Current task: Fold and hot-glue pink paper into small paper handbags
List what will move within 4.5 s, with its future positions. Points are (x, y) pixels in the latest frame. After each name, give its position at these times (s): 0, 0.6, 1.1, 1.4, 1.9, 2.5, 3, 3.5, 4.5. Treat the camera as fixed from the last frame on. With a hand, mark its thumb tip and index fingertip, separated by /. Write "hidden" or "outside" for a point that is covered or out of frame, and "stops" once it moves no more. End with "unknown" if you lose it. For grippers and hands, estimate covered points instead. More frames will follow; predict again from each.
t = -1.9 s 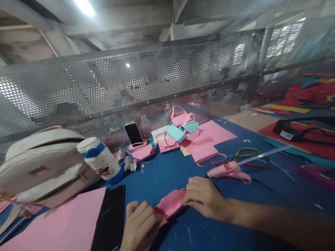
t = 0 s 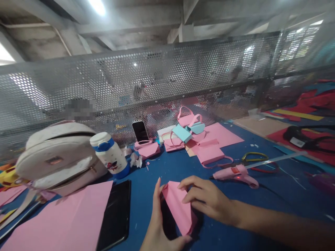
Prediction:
pink paper bag body: (179, 207) (177, 203) (177, 210) (177, 211) (176, 209) (180, 214) (176, 207) (175, 210) (171, 196)
left hand: (187, 233)/(158, 182) (183, 223)/(154, 181) (169, 219)/(169, 222) (171, 223)/(172, 230) (162, 242)/(152, 178) (171, 215)/(175, 193) (165, 207)/(169, 190) (161, 193)/(159, 179) (164, 210)/(165, 199)
right hand: (189, 198)/(184, 205) (197, 200)/(190, 202) (188, 213)/(182, 200) (187, 214)/(179, 198) (190, 215)/(185, 201) (190, 203)/(184, 199) (183, 191)/(190, 196) (183, 196)/(191, 201) (191, 195)/(189, 201)

